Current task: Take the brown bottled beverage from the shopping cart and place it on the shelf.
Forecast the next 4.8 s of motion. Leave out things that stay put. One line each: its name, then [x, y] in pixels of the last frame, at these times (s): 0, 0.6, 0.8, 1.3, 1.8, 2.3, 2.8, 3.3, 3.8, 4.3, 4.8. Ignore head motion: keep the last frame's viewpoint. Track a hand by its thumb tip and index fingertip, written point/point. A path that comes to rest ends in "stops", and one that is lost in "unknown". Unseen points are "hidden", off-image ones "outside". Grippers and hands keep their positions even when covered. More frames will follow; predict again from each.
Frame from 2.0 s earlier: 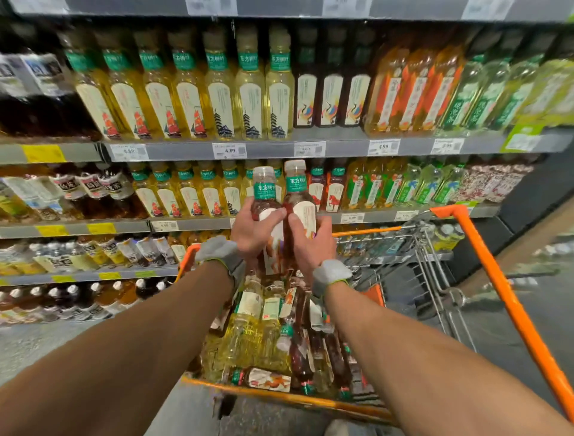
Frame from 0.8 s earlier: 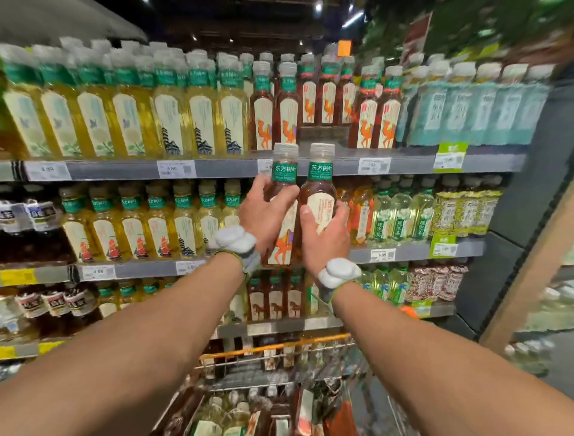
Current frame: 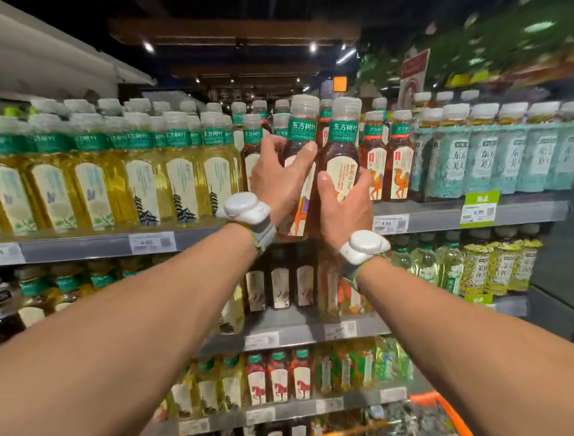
brown tea bottle with camel label: [299, 171] [309, 153] [312, 151] [298, 167] [285, 165] [263, 166] [262, 166] [261, 165] [262, 166] [259, 165] [256, 165]
brown tea bottle with camel label: [340, 169] [345, 152] [343, 152] [333, 164] [332, 163] [321, 164] [315, 164] stops
left hand: [311, 143]/[291, 144] [319, 131]/[303, 129] [322, 130]/[305, 127] [312, 148]/[288, 143] [302, 170]/[268, 146] [282, 171]/[247, 154] [280, 173]/[243, 152] [279, 172]/[242, 151] [282, 174]/[244, 152] [273, 182]/[243, 165] [259, 191]/[252, 184]
right hand: [325, 171]/[353, 168] [334, 155]/[360, 143] [332, 155]/[355, 146] [321, 168]/[346, 160] [318, 174]/[343, 164] [309, 172]/[333, 167] [304, 172]/[330, 170] [305, 179]/[326, 178] [305, 176]/[332, 172] [275, 192]/[281, 194] [270, 193]/[277, 198]

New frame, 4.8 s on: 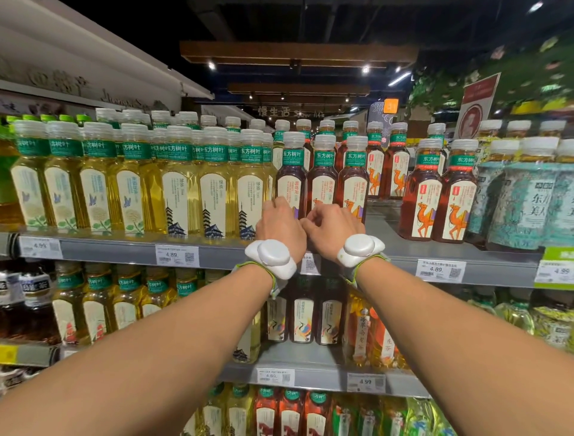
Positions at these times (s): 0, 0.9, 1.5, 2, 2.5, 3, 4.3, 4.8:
left hand: [290, 216]/[283, 208] [290, 224]/[294, 208] [295, 227]/[294, 209] [288, 223]/[291, 211] [316, 282]/[329, 269] [284, 418]/[303, 387] outside unknown
right hand: [301, 218]/[309, 225] [309, 217]/[301, 202] [311, 219]/[299, 200] [309, 221]/[310, 202] [328, 281]/[320, 265] [310, 416]/[306, 393] outside outside

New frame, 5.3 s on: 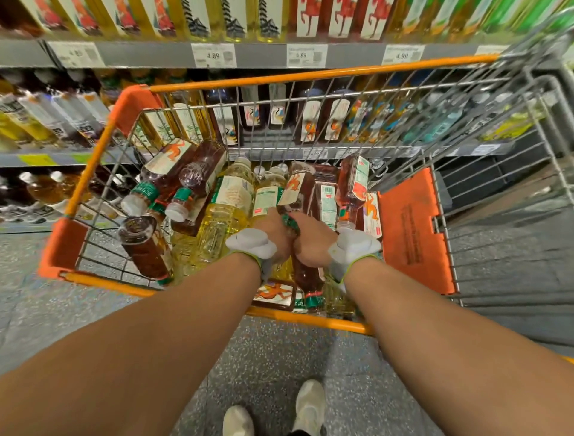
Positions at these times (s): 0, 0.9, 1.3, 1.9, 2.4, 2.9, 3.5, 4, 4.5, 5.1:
brown tea bottle with camel label: [296, 193] [302, 198] [313, 189] [298, 198] [294, 189] [277, 183] [274, 186] [273, 186] [282, 209] [287, 215]
brown tea bottle with camel label and red neck stripe: [352, 187] [352, 187] [352, 187] [352, 186] [349, 187] [324, 187] [317, 200] [319, 170] [321, 216] [325, 209]
left hand: [283, 231]/[273, 220] [296, 186]/[292, 166] [322, 223]/[291, 190] [313, 206]/[289, 207] [309, 194]/[286, 195] [291, 184]/[268, 191] [287, 187]/[263, 194] [285, 184]/[262, 192] [281, 201]/[267, 197] [308, 170]/[286, 192]
right hand: [293, 237]/[290, 211] [295, 192]/[303, 170] [310, 163]/[324, 175] [321, 236]/[331, 229] [322, 221]/[326, 214] [314, 149]/[335, 148] [296, 194]/[315, 186] [338, 130]/[347, 132] [308, 148]/[331, 173] [312, 136]/[312, 161]

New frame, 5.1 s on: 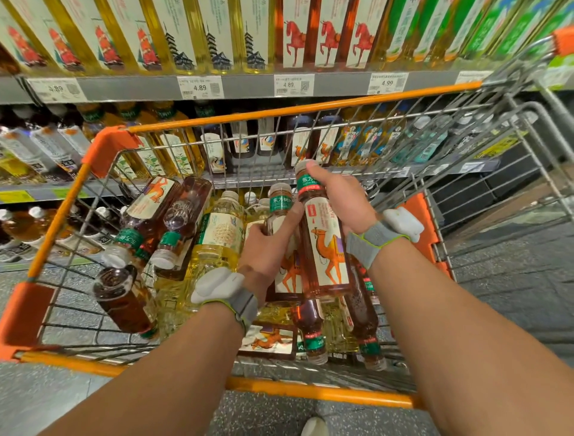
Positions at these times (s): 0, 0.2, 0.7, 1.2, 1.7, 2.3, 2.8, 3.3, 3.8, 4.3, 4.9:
brown tea bottle with camel label: [283, 247] [284, 250] [272, 250] [250, 226] [258, 7] hidden hidden hidden hidden hidden hidden
brown tea bottle with camel label and red neck stripe: [322, 236] [318, 238] [307, 233] [296, 214] outside hidden hidden hidden hidden hidden hidden
left hand: [305, 201]/[281, 222] [305, 203]/[282, 227] [281, 200]/[248, 231] [269, 185]/[231, 213] outside unknown
right hand: [306, 164]/[306, 189] [303, 166]/[317, 191] [277, 195]/[286, 213] [277, 188]/[279, 194] outside unknown

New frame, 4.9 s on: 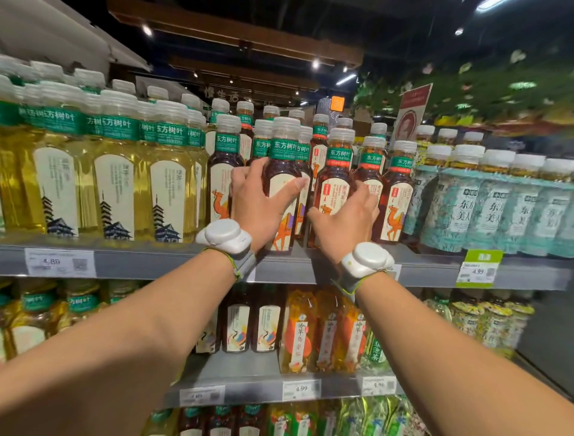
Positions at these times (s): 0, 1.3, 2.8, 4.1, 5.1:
brown tea bottle with camel label: [281, 187] [278, 188] [279, 187] [264, 181] [265, 180]
left hand: [299, 176]/[268, 159] [299, 177]/[266, 156] [299, 179]/[267, 158] [251, 193]/[238, 194] [236, 206]/[242, 197]
right hand: [310, 208]/[355, 183] [316, 204]/[353, 204] [274, 215]/[289, 196] [266, 213]/[278, 209] [275, 215]/[273, 223]

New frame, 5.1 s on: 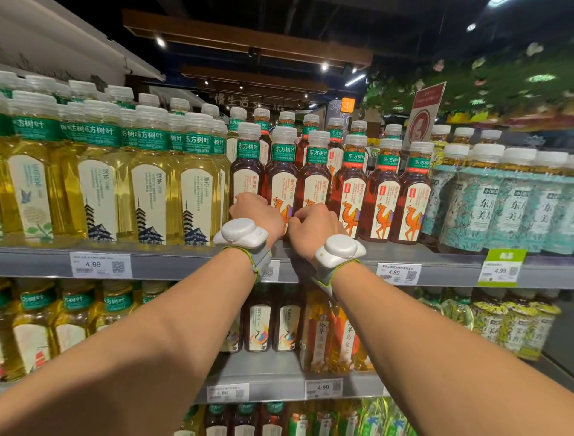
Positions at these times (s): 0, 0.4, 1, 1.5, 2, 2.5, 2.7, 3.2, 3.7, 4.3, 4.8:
left hand: [257, 209]/[262, 200] [257, 211]/[259, 209] [257, 207]/[253, 210] [264, 199]/[269, 201] [284, 299]/[299, 288] outside outside outside outside outside outside
right hand: [296, 217]/[293, 225] [292, 222]/[290, 219] [295, 228]/[294, 223] [297, 215]/[299, 212] [306, 308]/[300, 312] outside outside outside outside outside unknown

